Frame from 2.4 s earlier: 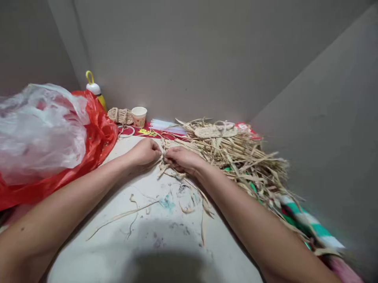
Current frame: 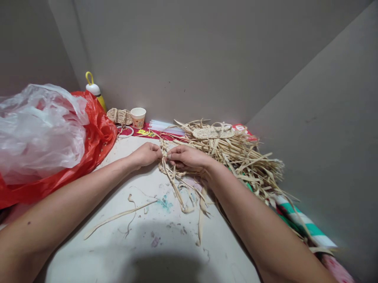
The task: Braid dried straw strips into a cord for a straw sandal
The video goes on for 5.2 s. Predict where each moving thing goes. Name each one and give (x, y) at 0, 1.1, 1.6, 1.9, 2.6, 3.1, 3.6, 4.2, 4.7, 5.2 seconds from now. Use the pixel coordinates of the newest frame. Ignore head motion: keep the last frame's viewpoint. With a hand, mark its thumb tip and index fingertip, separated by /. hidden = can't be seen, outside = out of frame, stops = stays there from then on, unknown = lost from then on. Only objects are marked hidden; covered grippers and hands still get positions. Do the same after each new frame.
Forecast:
braided straw cord: (164, 158) (162, 158) (158, 154) (163, 151) (162, 157) stops
left hand: (166, 155)/(160, 159) (165, 156)/(158, 158) (161, 151)/(152, 149) (162, 153)/(155, 152) (160, 159)/(163, 162) (161, 164)/(167, 144) (159, 148)/(159, 152) (162, 158)/(163, 163) stops
right hand: (166, 159)/(170, 162) (159, 170)/(162, 175) (172, 181)/(170, 183) (170, 144)/(172, 150) (161, 156)/(166, 160) (160, 158)/(170, 159) (162, 157)/(167, 158) (162, 158)/(169, 160) (161, 160)/(167, 164) (165, 158)/(166, 165)

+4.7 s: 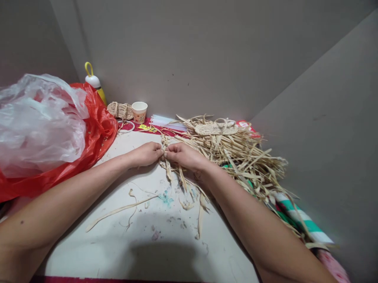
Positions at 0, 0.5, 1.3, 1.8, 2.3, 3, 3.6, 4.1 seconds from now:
long thin straw strip: (120, 209) (120, 209) (120, 209) (120, 209) (120, 209) (120, 209) (144, 218) (134, 217)
right hand: (163, 156)/(168, 159) (167, 154)/(167, 160) (148, 165)/(156, 172) outside/(240, 43) (160, 8)/(165, 55) (172, 227)/(154, 209) (200, 185)/(194, 190) (219, 194)/(214, 191)

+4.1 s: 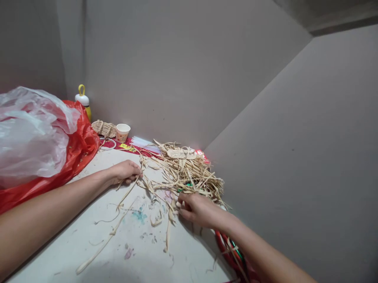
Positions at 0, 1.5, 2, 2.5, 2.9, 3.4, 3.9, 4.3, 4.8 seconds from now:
dried straw strip: hidden hidden hidden (215, 187) (168, 193) (163, 198) (161, 200) (150, 199) (145, 199)
right hand: (184, 208)/(181, 205) (211, 143)/(209, 140) (199, 177)/(193, 178) (204, 164)/(200, 170) (154, 174)/(157, 184) (145, 176)/(148, 185) (144, 177)/(145, 184) (144, 173)/(146, 183) (147, 170)/(148, 168)

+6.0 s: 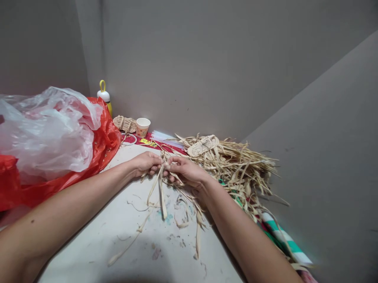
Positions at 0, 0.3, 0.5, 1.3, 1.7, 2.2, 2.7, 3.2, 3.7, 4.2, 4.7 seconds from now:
left hand: (166, 164)/(162, 167) (167, 164)/(162, 168) (167, 165)/(162, 169) (163, 170)/(167, 174) (166, 175)/(169, 179) (170, 176)/(173, 179) (171, 170)/(170, 165) (165, 170)/(164, 175) (165, 165)/(162, 172) (166, 170)/(161, 172) (167, 169)/(163, 172)
right hand: (165, 167)/(168, 166) (165, 165)/(168, 166) (164, 164)/(171, 171) (165, 168)/(166, 172) (165, 168)/(174, 173) (167, 170)/(175, 173) (166, 167)/(177, 171) (167, 170)/(175, 173) (166, 171)/(165, 175) (165, 173)/(167, 178) (171, 169)/(171, 176)

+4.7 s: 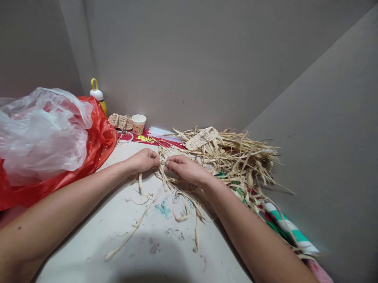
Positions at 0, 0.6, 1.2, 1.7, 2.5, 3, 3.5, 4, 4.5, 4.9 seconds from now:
left hand: (163, 164)/(158, 168) (166, 160)/(162, 164) (165, 159)/(159, 161) (166, 160)/(162, 166) (162, 166)/(163, 173) (162, 173)/(167, 174) (158, 156)/(158, 161) (160, 164)/(161, 172) (163, 166)/(160, 170) (164, 166)/(161, 171)
right hand: (166, 164)/(167, 171) (161, 166)/(163, 177) (161, 166)/(169, 178) (160, 158)/(163, 167) (161, 163)/(167, 168) (161, 163)/(171, 170) (162, 165)/(163, 168) (164, 167)/(164, 172) (163, 169)/(169, 175) (166, 165)/(168, 172)

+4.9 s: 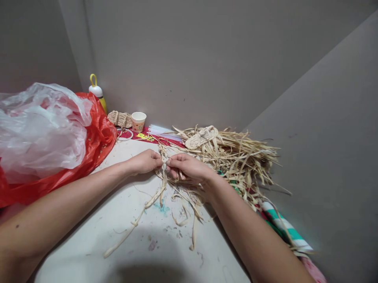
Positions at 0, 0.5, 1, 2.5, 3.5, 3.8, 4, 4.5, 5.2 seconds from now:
wide dried straw strip: hidden hidden hidden (248, 101) (248, 126) (246, 147) (231, 167) (175, 184) (172, 186)
right hand: (166, 164)/(167, 171) (161, 175)/(165, 185) (212, 131)/(212, 136) (240, 122)/(236, 115) (241, 124)/(244, 126) (245, 122)/(250, 122) (212, 134)/(214, 137) (163, 161)/(166, 169) (162, 165)/(166, 171)

